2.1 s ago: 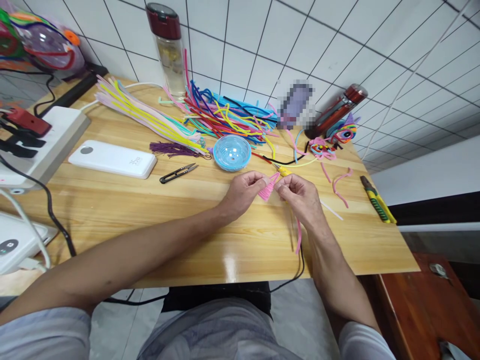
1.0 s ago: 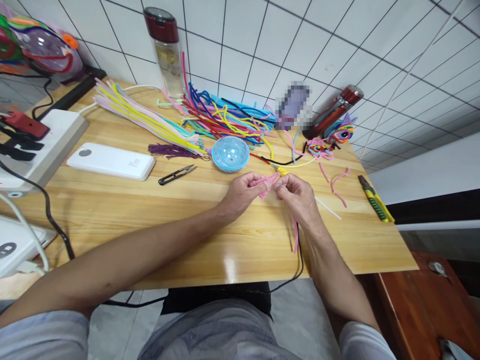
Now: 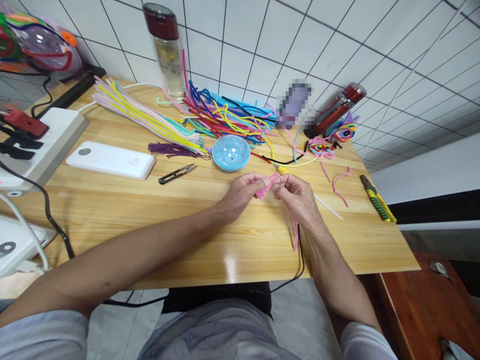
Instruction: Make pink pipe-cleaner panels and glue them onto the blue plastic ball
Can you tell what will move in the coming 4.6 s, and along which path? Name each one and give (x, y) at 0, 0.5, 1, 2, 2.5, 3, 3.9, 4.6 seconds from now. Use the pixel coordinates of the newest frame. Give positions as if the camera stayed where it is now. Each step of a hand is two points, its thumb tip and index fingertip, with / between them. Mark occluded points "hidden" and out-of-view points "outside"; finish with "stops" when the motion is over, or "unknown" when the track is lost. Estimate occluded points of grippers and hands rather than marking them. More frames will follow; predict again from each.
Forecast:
right hand: (272, 187)/(273, 189) (275, 187)/(276, 189) (272, 186)/(275, 189) (273, 187)/(273, 188) (276, 189)/(278, 192) (273, 190)/(278, 193) (266, 189)/(272, 189) (266, 187)/(273, 199)

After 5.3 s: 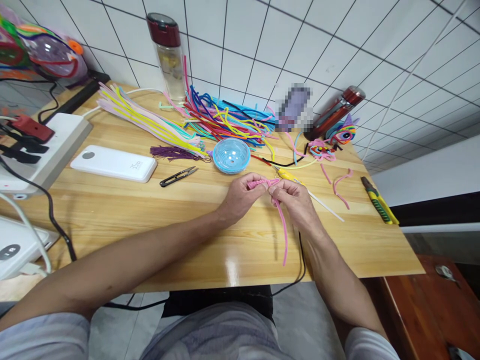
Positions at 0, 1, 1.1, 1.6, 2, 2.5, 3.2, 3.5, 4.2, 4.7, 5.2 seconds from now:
left hand: (272, 184)/(268, 186) (269, 180)/(264, 188) (268, 180)/(264, 188) (271, 184)/(266, 187) (273, 183)/(266, 188) (271, 181)/(265, 189) (270, 181)/(267, 187) (270, 181)/(264, 190) (272, 182)/(264, 190) (276, 183)/(267, 190) (263, 192)/(269, 182)
right hand: (268, 190)/(275, 200) (274, 194)/(275, 197) (275, 194)/(275, 197) (275, 192)/(276, 195) (276, 193)/(275, 195) (275, 193)/(275, 196) (272, 191)/(274, 194) (270, 190)/(271, 193) (272, 193)/(271, 192) (274, 195)/(275, 195) (267, 190)/(272, 188)

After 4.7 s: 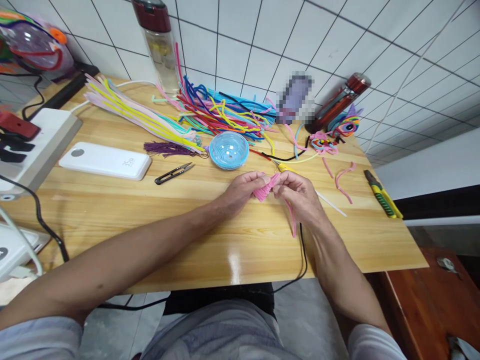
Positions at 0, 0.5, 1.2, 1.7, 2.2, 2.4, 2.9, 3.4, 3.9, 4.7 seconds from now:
pink pipe-cleaner panel with trailing stems: (266, 187) (264, 181) (262, 180) (259, 177) (261, 177) (262, 177) (263, 180) (264, 183) (262, 186) (261, 186)
left hand: (276, 178)/(267, 186) (263, 187)/(269, 177) (264, 182)/(265, 181) (267, 177)/(265, 179) (273, 178)/(267, 178) (272, 176)/(265, 180) (271, 177)/(263, 180) (267, 175)/(263, 179) (269, 176)/(263, 182) (271, 176)/(262, 181)
right hand: (274, 191)/(275, 190) (266, 186)/(272, 184) (267, 185)/(274, 186) (264, 181)/(277, 184) (265, 180)/(280, 183) (265, 180)/(279, 183) (263, 184)/(274, 182) (267, 185)/(276, 177) (272, 186)/(274, 175) (272, 187)/(272, 176)

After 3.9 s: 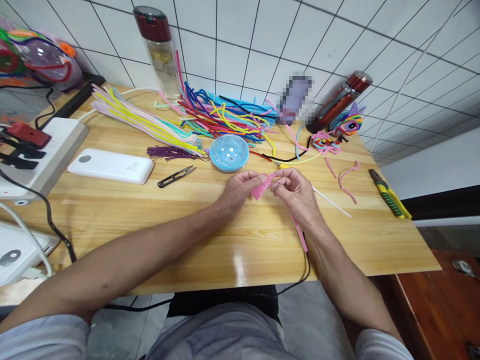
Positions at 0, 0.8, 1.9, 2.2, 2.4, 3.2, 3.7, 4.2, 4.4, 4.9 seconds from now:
pink pipe-cleaner panel with trailing stems: (263, 187) (261, 188) (264, 189) (265, 189) (265, 190) (266, 183) (265, 182) (266, 181) (269, 180) (264, 187)
left hand: (269, 177)/(264, 183) (271, 178)/(263, 182) (275, 179)/(266, 182) (276, 180)/(267, 184) (276, 181)/(267, 186) (268, 187)/(271, 183) (268, 185)/(268, 183) (274, 183)/(268, 183) (275, 182)/(268, 183) (271, 178)/(267, 185)

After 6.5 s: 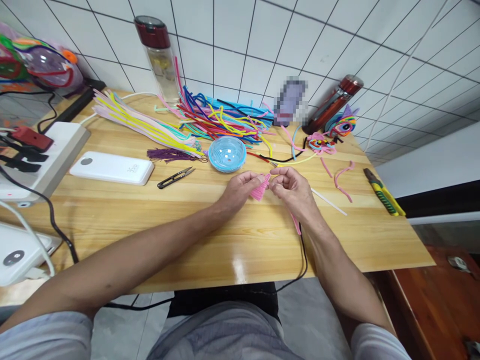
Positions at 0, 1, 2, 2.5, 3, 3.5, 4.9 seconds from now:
left hand: (269, 177)/(264, 185) (267, 178)/(262, 186) (271, 183)/(265, 186) (270, 184)/(265, 186) (276, 189)/(265, 195) stops
right hand: (271, 187)/(271, 174) (272, 186)/(273, 173) (268, 185)/(274, 171) (270, 182)/(276, 171) (269, 187)/(270, 188) stops

